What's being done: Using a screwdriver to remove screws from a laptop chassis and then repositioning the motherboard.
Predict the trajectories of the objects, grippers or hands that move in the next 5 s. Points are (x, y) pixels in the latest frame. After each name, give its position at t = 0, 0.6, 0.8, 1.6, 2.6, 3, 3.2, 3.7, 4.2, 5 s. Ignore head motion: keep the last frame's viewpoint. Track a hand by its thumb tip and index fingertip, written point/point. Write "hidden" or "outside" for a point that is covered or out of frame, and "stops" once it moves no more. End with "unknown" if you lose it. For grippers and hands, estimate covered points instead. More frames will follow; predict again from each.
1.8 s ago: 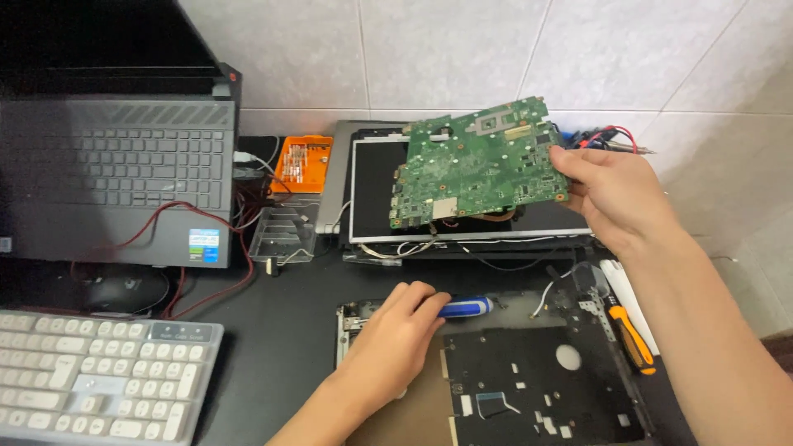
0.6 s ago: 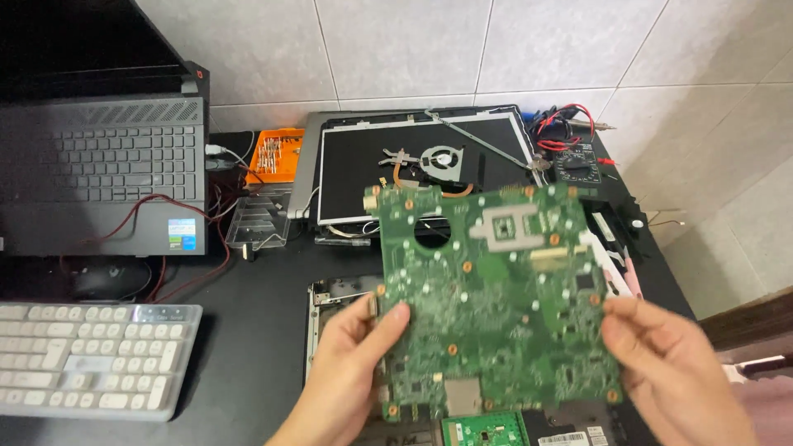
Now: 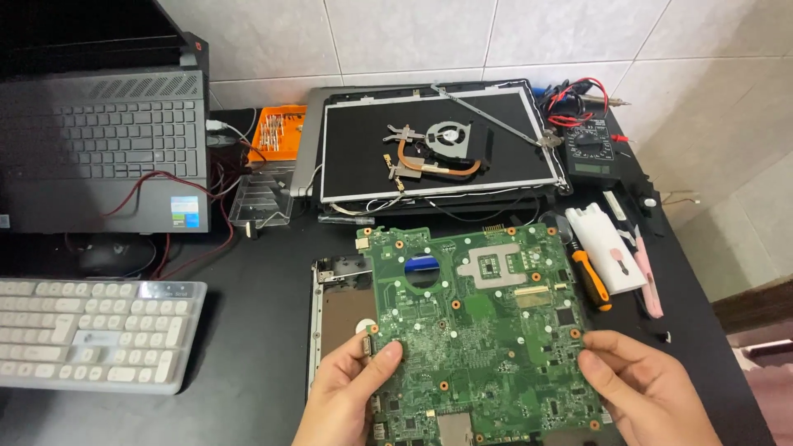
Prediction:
green laptop motherboard: (477, 337) (448, 317) (463, 310) (458, 289) (548, 318) (488, 334) (456, 344) (369, 370) (389, 370) (553, 362)
left hand: (396, 343)/(402, 349) (384, 317)/(394, 313) (402, 317)/(412, 311) (362, 342)/(411, 319) (428, 353)/(416, 341) (382, 350)/(377, 341) (355, 356)/(351, 346) (273, 385)/(266, 375) (281, 382)/(285, 375) (457, 391)/(442, 342)
right hand: (588, 360)/(579, 339) (514, 436)/(538, 309) outside/(440, 337) (484, 302)/(454, 322) (594, 347)/(549, 418) (618, 379)/(574, 398) (581, 389)/(573, 363) (482, 416)/(481, 376) (482, 419)/(486, 385) (634, 385)/(639, 363)

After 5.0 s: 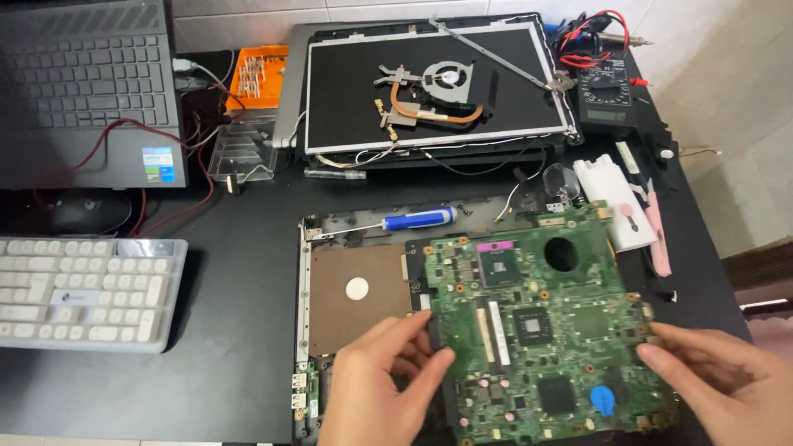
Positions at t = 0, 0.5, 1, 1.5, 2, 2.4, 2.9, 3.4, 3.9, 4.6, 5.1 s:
green laptop motherboard: (549, 326) (524, 325) (517, 321) (515, 320) (514, 320) (516, 321) (516, 321) (510, 319) stops
blue-handled screwdriver: (415, 219) (415, 219) (415, 219) (415, 219) (415, 219) (415, 219) (415, 219) (415, 219) (415, 219) (403, 210) (390, 197)
left hand: (447, 355)/(433, 305) (430, 346)/(417, 315) (426, 341)/(413, 312) (422, 344)/(413, 316) (422, 347)/(414, 319) (422, 346)/(414, 321) (422, 345)/(412, 320) (417, 340)/(412, 312) (421, 343)/(413, 307) (394, 224)/(391, 193) (394, 217)/(395, 209)
right hand: (633, 349)/(639, 327) (618, 348)/(625, 335) (609, 344)/(614, 329) (605, 346)/(612, 330) (606, 344)/(609, 328) (608, 344)/(611, 330) (596, 376)/(613, 315) (582, 414)/(604, 309) (582, 410)/(605, 309) (573, 275)/(563, 223) (468, 203)/(450, 173)

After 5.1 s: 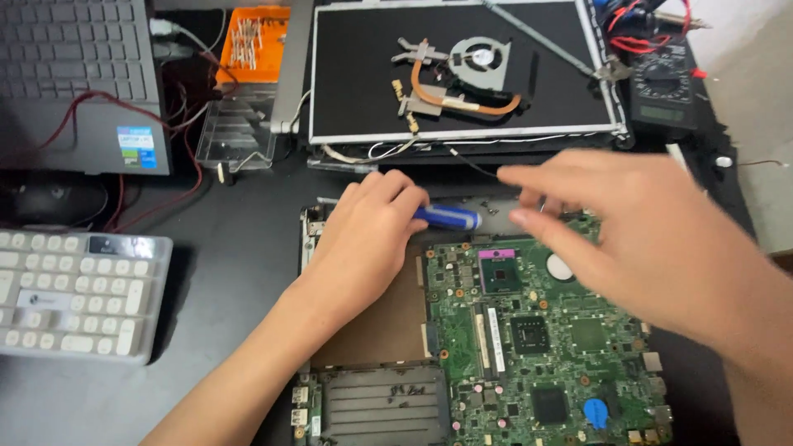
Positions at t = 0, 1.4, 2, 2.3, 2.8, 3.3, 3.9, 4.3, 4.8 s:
blue-handled screwdriver: (436, 216) (393, 164) (398, 167) stops
left hand: (419, 218)/(420, 210) (391, 182)/(383, 166) stops
right hand: (522, 219)/(500, 179) (535, 202)/(521, 196) (534, 195)/(524, 209) (567, 172)/(545, 176) (574, 180)/(575, 192) (560, 197)/(560, 206) (552, 189)/(551, 204) (457, 328)/(451, 332) (427, 360)/(448, 389)

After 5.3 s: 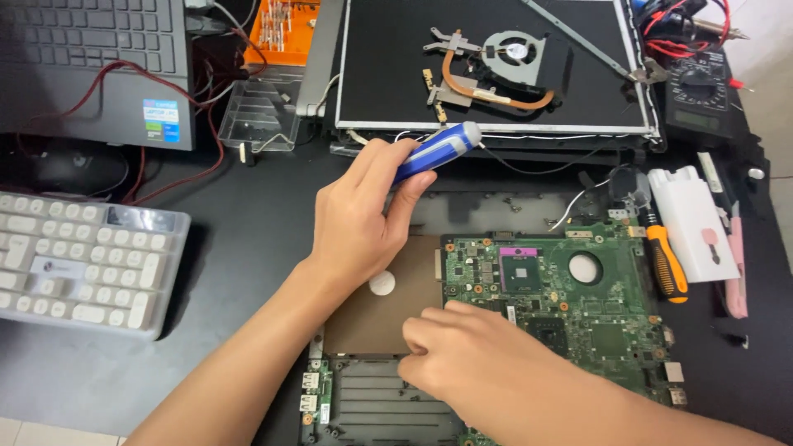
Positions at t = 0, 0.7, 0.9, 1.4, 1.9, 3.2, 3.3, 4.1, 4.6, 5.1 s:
blue-handled screwdriver: (434, 151) (432, 152) (428, 148) (426, 147) (428, 148) (431, 150) (431, 150) (440, 123) (475, 155) (475, 166)
left hand: (420, 172)/(415, 150) (420, 172)/(415, 151) (415, 170)/(408, 149) (414, 169)/(407, 149) (417, 171)/(409, 148) (418, 173)/(410, 150) (418, 172)/(410, 150) (447, 158)/(469, 145) (470, 186)/(506, 178) (470, 190)/(508, 182)
right hand: (474, 380)/(449, 391) (442, 385)/(413, 376) (445, 270)/(442, 287) (451, 245)/(450, 250) (451, 249)/(448, 251) (448, 253)/(456, 251) (446, 253)/(455, 251) (532, 123)/(523, 56) (493, 130)/(444, 68) (484, 136)/(445, 126)

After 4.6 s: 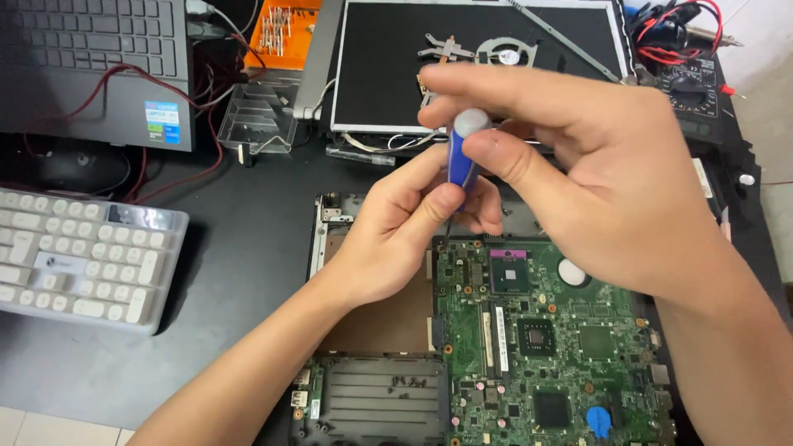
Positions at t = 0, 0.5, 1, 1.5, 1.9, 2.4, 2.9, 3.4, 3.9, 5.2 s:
blue-handled screwdriver: (462, 159) (462, 169) (462, 173) (466, 175) (465, 185) (471, 183) (469, 182) (471, 182) (470, 183) (480, 185)
left hand: (456, 188)/(494, 182) (457, 192)/(497, 185) (455, 194)/(494, 185) (470, 214)/(474, 209) (473, 227)/(486, 186) (468, 224)/(477, 185) (470, 222)/(482, 204) (472, 223)/(482, 192) (468, 223)/(480, 202) (469, 221)/(486, 193)
right hand: (478, 135)/(431, 76) (469, 141)/(433, 131) (467, 147)/(431, 136) (428, 182)/(447, 159) (472, 169)/(449, 164) (452, 178)/(450, 161) (449, 182)/(436, 158) (446, 187)/(438, 159) (438, 193)/(443, 163) (447, 190)/(466, 160)

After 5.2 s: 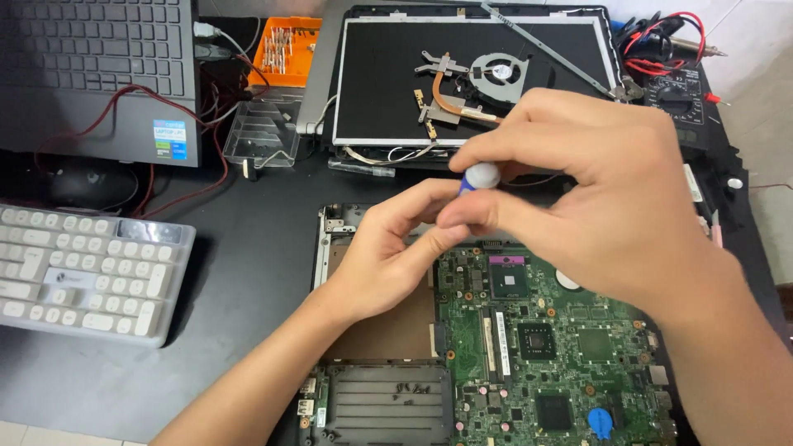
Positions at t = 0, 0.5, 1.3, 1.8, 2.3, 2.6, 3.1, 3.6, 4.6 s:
blue-handled screwdriver: (472, 192) (461, 195) (460, 192) (455, 195) (465, 189) (454, 199) (449, 209) stops
left hand: (463, 226)/(478, 199) (462, 231)/(484, 200) (452, 217)/(478, 203) (454, 225)/(462, 211) (457, 222)/(457, 210) (469, 241)/(454, 220) (467, 240)/(454, 224) (452, 302)/(449, 252) (437, 274)/(444, 251)
right hand: (441, 198)/(458, 169) (438, 182)/(449, 163) (469, 173)/(436, 147) (446, 196)/(436, 163) (443, 192)/(466, 172) (423, 224)/(461, 196) (455, 190)/(431, 200) (459, 186)/(436, 195) (486, 185)/(421, 178)

